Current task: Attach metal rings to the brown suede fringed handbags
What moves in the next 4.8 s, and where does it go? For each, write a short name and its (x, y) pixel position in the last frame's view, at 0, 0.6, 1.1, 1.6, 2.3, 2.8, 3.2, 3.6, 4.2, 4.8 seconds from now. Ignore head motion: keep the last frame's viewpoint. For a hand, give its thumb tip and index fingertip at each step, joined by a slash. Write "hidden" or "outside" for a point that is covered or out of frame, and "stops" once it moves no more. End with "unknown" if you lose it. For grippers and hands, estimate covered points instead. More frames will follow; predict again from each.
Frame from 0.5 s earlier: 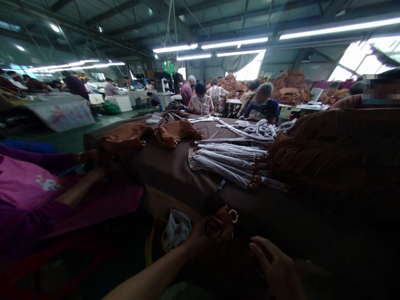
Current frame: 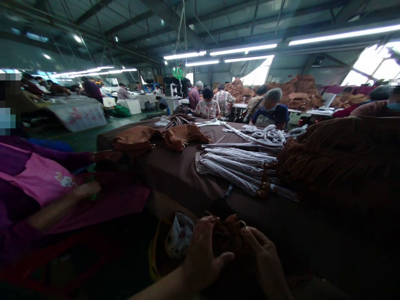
brown suede fringed handbag: (233, 257) (240, 270) (238, 281) (238, 288) (238, 294) (239, 296) (240, 293) (240, 296) (243, 294) (242, 299)
gold metal ring: (241, 226) (244, 238) (241, 247) (239, 250) (240, 256) (248, 258) (247, 251) (248, 259) (251, 273) (247, 287)
left hand: (230, 252)/(220, 219) (249, 267)/(240, 220) (241, 266)/(242, 233) (244, 265)/(239, 239) (242, 258)/(242, 248) (241, 266)/(246, 246) (245, 263)/(247, 248) (244, 269)/(248, 249) (244, 284)/(249, 257) (245, 287)/(250, 265)
right hand: (243, 230)/(238, 232) (247, 235)/(246, 242) (238, 246)/(240, 257) (239, 249)/(240, 260) (245, 250)/(245, 265) (254, 255)/(248, 263) (249, 257)/(245, 256) (252, 255)/(247, 263) (252, 262)/(249, 268) (251, 272)/(254, 297)

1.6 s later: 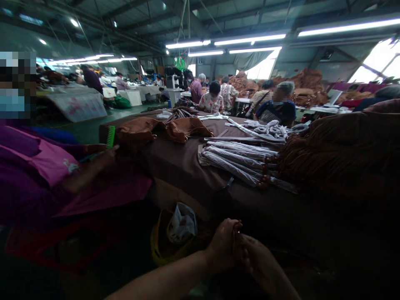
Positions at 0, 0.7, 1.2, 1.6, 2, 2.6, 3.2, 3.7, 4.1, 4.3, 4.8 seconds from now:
brown suede fringed handbag: (238, 267) (238, 271) (238, 273) (239, 270) (239, 273) (241, 271) (241, 276) (239, 276) (238, 277) (238, 274) (241, 282)
gold metal ring: (239, 235) (240, 239) (248, 241) (247, 235) (247, 241) (249, 254) (246, 265) (247, 266) (245, 271) (247, 259) (248, 260)
left hand: (243, 248)/(240, 225) (242, 241)/(242, 232) (240, 249)/(245, 231) (244, 246)/(247, 233) (243, 251)/(247, 234) (242, 264)/(248, 241) (243, 266)/(249, 248) (242, 271)/(251, 247) (242, 275)/(251, 251) (241, 264)/(250, 242) (240, 264)/(249, 248)
right hand: (239, 233)/(240, 244) (245, 234)/(244, 248) (253, 238)/(247, 246) (249, 240)/(245, 240) (252, 239)/(247, 246) (251, 245)/(248, 250) (250, 253)/(252, 273) (252, 257)/(251, 272) (250, 261)/(249, 276) (254, 261)/(249, 262) (252, 255)/(248, 268)

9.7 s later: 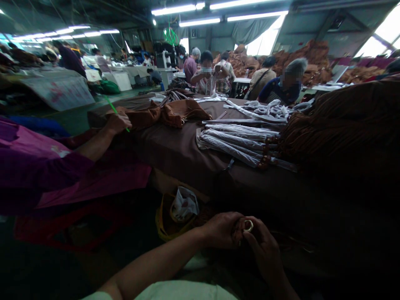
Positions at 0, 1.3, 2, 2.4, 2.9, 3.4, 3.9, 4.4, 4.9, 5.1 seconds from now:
brown suede fringed handbag: (241, 250) (240, 250) (242, 247) (240, 241) (241, 233) (239, 232) (238, 233) stops
gold metal ring: (248, 226) (248, 227) (250, 226) (247, 216) (250, 218) (247, 214) stops
right hand: (246, 230)/(245, 220) (247, 231)/(248, 222) (249, 226)/(246, 220) (247, 218)/(243, 212) (246, 218)/(247, 213) (248, 215)/(239, 213) (248, 217)/(240, 213) (246, 217)/(240, 217) (245, 219)/(241, 215) (249, 218)/(239, 214)

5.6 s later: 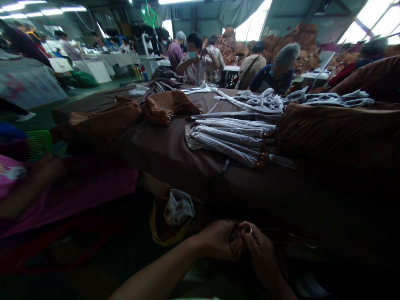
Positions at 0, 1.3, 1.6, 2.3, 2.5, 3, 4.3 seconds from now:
brown suede fringed handbag: (239, 253) (226, 245) (228, 240) (225, 252) (224, 251) (224, 250) (235, 255)
gold metal ring: (248, 229) (233, 190) (234, 191) (235, 204) (235, 203) (235, 204) (240, 221)
left hand: (242, 258)/(243, 240) (237, 228)/(244, 197) (238, 215)/(244, 198) (242, 234)/(242, 217) (242, 235)/(244, 214) (244, 235)/(247, 214) (236, 242)/(241, 210)

